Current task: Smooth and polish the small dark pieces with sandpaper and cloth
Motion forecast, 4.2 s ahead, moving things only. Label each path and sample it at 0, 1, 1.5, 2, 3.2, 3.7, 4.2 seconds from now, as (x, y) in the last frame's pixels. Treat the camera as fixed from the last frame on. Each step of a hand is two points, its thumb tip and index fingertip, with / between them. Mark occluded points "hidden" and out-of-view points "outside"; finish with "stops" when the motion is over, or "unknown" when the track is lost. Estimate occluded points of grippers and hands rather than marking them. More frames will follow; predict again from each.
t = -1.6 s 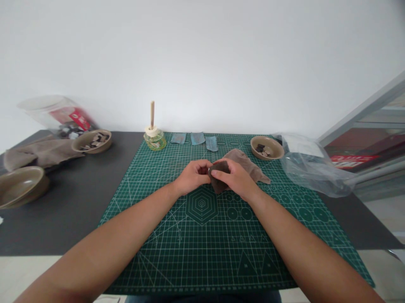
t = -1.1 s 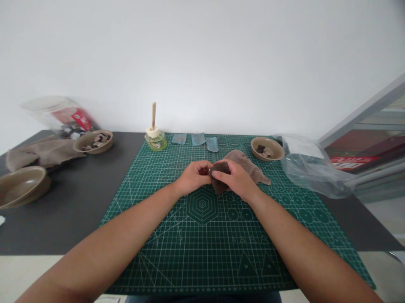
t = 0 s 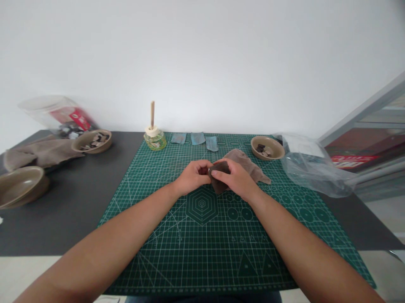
dark brown sandpaper sheet: (220, 177) (220, 177) (220, 176) (225, 172) stops
left hand: (216, 181)/(214, 175) (215, 181)/(214, 175) (213, 181)/(214, 174) (215, 172)/(215, 165) (215, 175)/(215, 165) (214, 176)/(215, 165) (216, 177)/(214, 168)
right hand: (211, 172)/(213, 166) (212, 171)/(213, 166) (213, 170)/(214, 166) (223, 160)/(222, 161) (222, 163)/(224, 159) stops

